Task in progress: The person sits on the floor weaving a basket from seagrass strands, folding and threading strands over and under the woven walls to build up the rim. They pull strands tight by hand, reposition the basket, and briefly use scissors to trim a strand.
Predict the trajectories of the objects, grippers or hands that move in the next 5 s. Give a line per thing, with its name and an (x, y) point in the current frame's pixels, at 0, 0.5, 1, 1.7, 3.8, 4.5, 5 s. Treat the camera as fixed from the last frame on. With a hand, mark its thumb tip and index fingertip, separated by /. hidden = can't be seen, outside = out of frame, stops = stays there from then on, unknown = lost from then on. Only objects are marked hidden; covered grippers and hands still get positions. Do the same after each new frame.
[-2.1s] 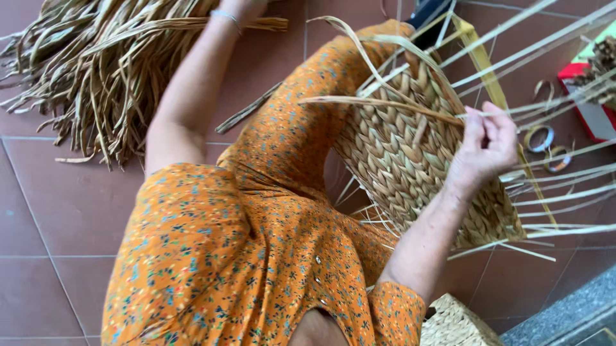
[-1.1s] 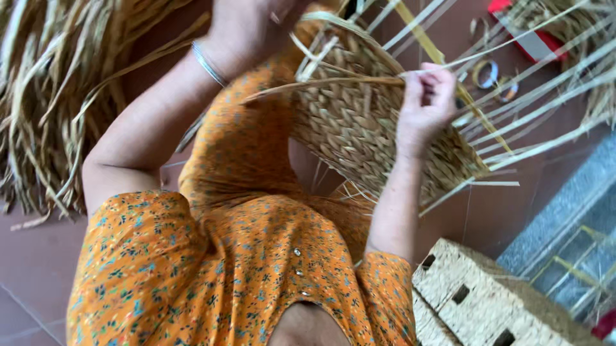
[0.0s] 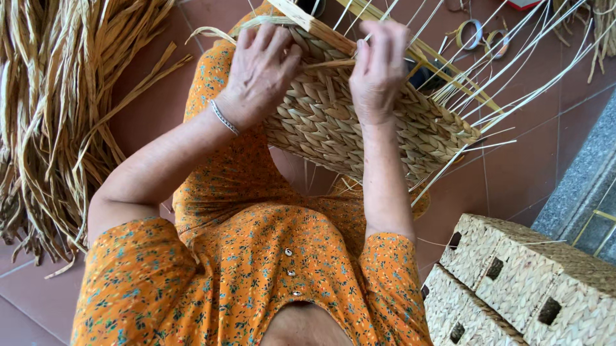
long flat seagrass strand: (313, 26) (314, 27) (281, 5) (398, 44) (278, 55) (266, 47) (277, 47)
left hand: (297, 78)/(302, 52) (291, 38)/(290, 20) (346, 44)/(350, 19) outside unknown
right hand: (363, 36)/(369, 26) (345, 61)/(349, 41) (360, 40)/(362, 37) (361, 43)/(360, 42) (350, 36)/(350, 41) (345, 34)/(339, 29) (341, 51)/(336, 34)

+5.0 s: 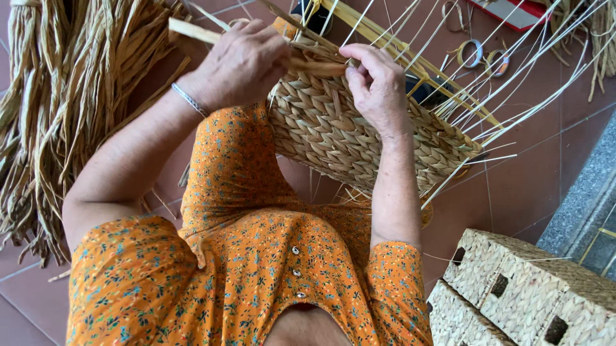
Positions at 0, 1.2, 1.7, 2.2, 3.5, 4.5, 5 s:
long flat seagrass strand: (289, 63) (331, 13) (310, 31) (305, 31) (299, 13) (307, 36) (297, 40)
left hand: (285, 68)/(280, 57) outside/(299, 18) (298, 28)/(303, 4) (289, 34)/(290, 19) (316, 70)/(332, 46) (300, 17)/(314, 26) (296, 14)/(289, 10)
right hand: (349, 68)/(344, 53) (353, 46)/(355, 39) (344, 46)/(345, 49) (347, 37)/(357, 27) (347, 33)/(350, 33) (341, 28)/(346, 20) (343, 18)/(344, 30)

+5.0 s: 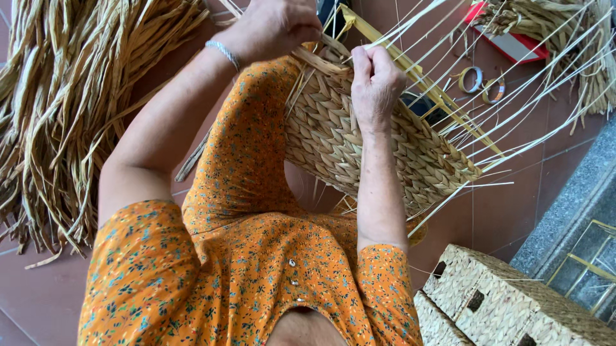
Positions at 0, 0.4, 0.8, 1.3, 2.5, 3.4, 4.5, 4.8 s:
long flat seagrass strand: (313, 60) (314, 56) (322, 51) (360, 22) (378, 3) (383, 10) hidden hidden
left hand: (314, 35)/(307, 31) (284, 28)/(288, 21) (309, 53)/(300, 42) (273, 57)/(278, 30) (345, 33)/(358, 26) (330, 7)/(325, 16) (345, 27)/(343, 11) unknown
right hand: (358, 45)/(358, 56) (361, 41)/(377, 43) (353, 63)/(349, 45) (348, 49)/(353, 48) (327, 52)/(352, 36) (401, 103)/(404, 96) (367, 31)/(369, 10) (391, 54)/(405, 31)

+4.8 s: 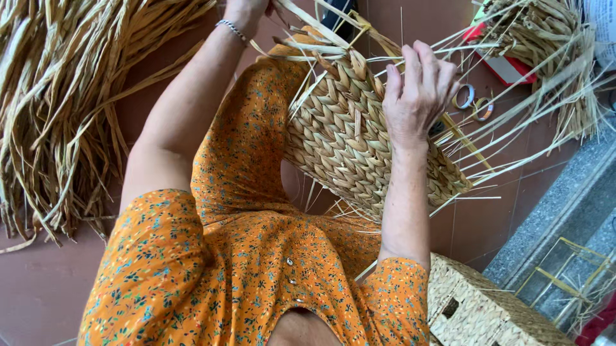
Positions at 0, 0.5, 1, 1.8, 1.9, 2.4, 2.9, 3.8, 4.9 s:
long flat seagrass strand: hidden (327, 18) (333, 15) (342, 17) (341, 15) (329, 5) (341, 6) (346, 7) outside
right hand: (393, 66)/(409, 46) (400, 63)/(420, 39) (371, 49)/(374, 33) (382, 37)/(381, 31) (380, 34)/(378, 29) (352, 27)/(344, 13) (370, 2)/outside (377, 40)/(376, 20) (363, 23)/outside

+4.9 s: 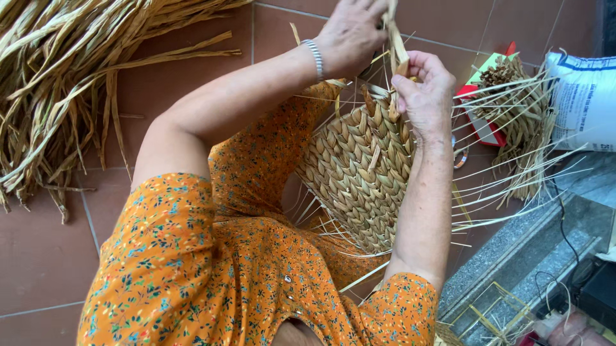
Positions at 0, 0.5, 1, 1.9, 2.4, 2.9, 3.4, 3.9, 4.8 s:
long flat seagrass strand: (397, 43) (393, 47) (384, 45) (387, 53) (406, 50) (423, 58) (391, 40) (430, 72) (447, 71)
left hand: (365, 54)/(377, 42) (359, 98)/(365, 83) (360, 92)/(362, 83) (377, 90)/(369, 72) (390, 89)/(390, 70) (376, 77)/(373, 74) (371, 87)/(380, 58) (391, 77)/(386, 71) (391, 70)/(383, 61)
right hand: (394, 77)/(402, 58) (393, 78)/(407, 57) (396, 81)/(403, 70) (382, 82)/(396, 62) (407, 86)/(429, 55) (410, 68)/(419, 61) (383, 47)/(385, 40) (402, 82)/(411, 75) (421, 78)/(430, 76)

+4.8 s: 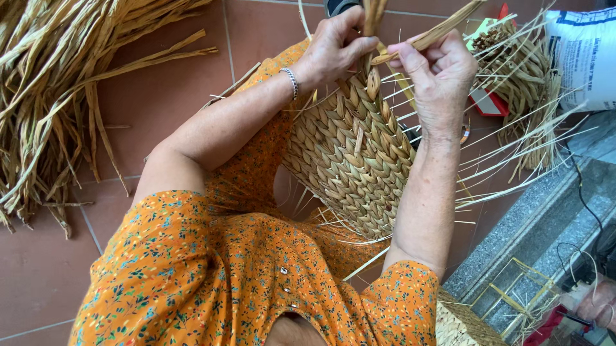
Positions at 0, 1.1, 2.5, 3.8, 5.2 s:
partly woven seagrass basket: (356, 156) (359, 157) (358, 157) (364, 163) (363, 167)
left hand: (373, 41)/(365, 33) (384, 61)/(385, 71) (368, 68)/(372, 51) (380, 81)/(378, 72) (360, 101)/(360, 94)
right hand: (403, 44)/(413, 40) (393, 79)/(395, 60) (373, 66)/(379, 53) (382, 107)/(389, 99) (393, 104)/(413, 106)

